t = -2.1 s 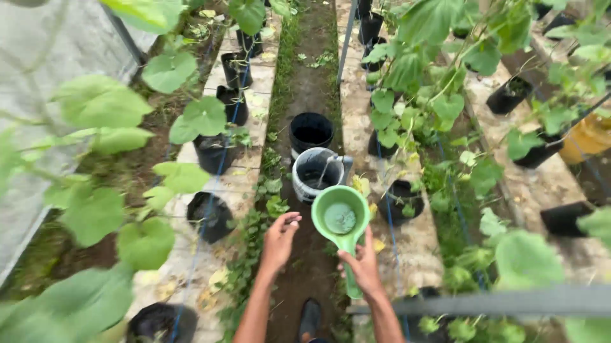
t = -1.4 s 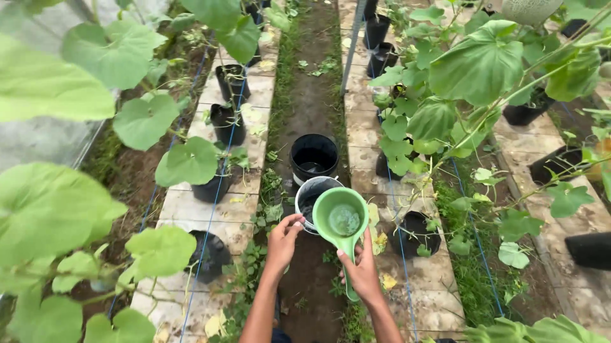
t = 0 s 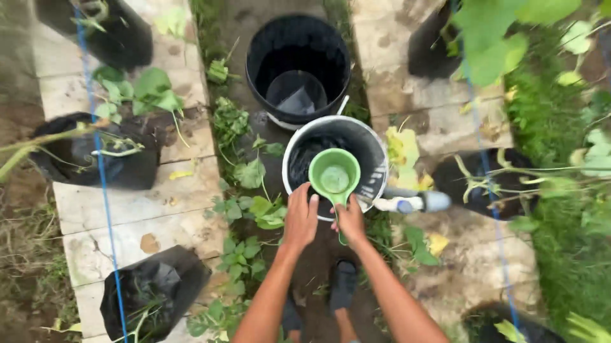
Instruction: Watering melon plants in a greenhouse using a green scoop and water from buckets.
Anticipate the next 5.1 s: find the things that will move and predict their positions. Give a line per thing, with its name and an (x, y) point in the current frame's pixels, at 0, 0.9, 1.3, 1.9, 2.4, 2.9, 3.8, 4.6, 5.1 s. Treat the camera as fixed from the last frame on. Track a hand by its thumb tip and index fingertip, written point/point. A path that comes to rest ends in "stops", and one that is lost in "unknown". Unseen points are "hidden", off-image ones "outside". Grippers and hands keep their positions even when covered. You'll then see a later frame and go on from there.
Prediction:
green plastic water scoop: (335, 178) (333, 158) (316, 167) (336, 173) (337, 184) (389, 238) outside outside outside
left hand: (313, 196)/(308, 183) (321, 188)/(311, 170) (324, 188)/(312, 170) (315, 197)/(299, 175) (318, 199)/(300, 170) (346, 265)/(331, 216) outside outside outside
right hand: (337, 205)/(340, 192) (337, 180)/(342, 172) (330, 184)/(328, 181) (344, 201)/(341, 200) (347, 221)/(344, 218) (393, 294)/(394, 272) outside outside outside

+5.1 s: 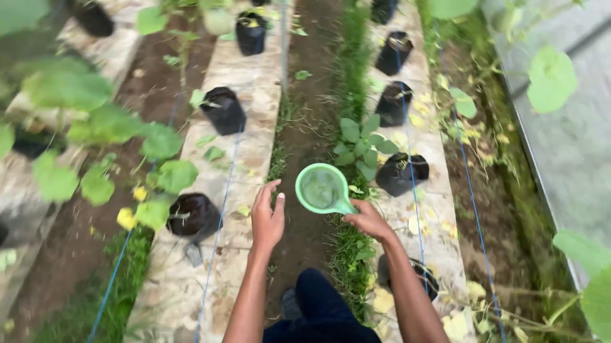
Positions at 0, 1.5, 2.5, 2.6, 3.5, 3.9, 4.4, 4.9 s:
green plastic water scoop: (324, 190) (358, 106) (366, 78) (369, 76) (380, 68) (385, 73) (388, 84) (406, 81)
left hand: (280, 195)/(278, 181) (311, 70)/(315, 63) (337, 28)/(344, 32) (342, 27)/(348, 32) (374, 25)/(383, 29) (380, 38)/(387, 43) (386, 61)/(390, 66) (386, 81)/(395, 83)
right hand: (346, 219)/(341, 201) (356, 129)/(358, 124) (357, 97)/(366, 94) (359, 94)/(368, 91) (361, 78)/(371, 79) (366, 80)/(377, 85) (371, 89)/(378, 92) (390, 85)/(394, 87)

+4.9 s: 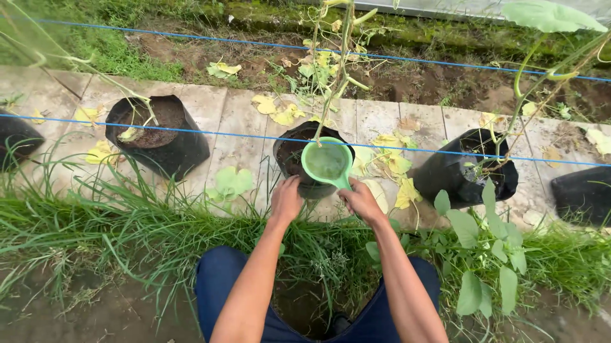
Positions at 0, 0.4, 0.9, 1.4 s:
green plastic water scoop: (327, 162) (319, 162) stops
right hand: (339, 193)/(336, 185) (327, 189)/(328, 180) (323, 189)/(329, 174) (321, 190)/(326, 170)

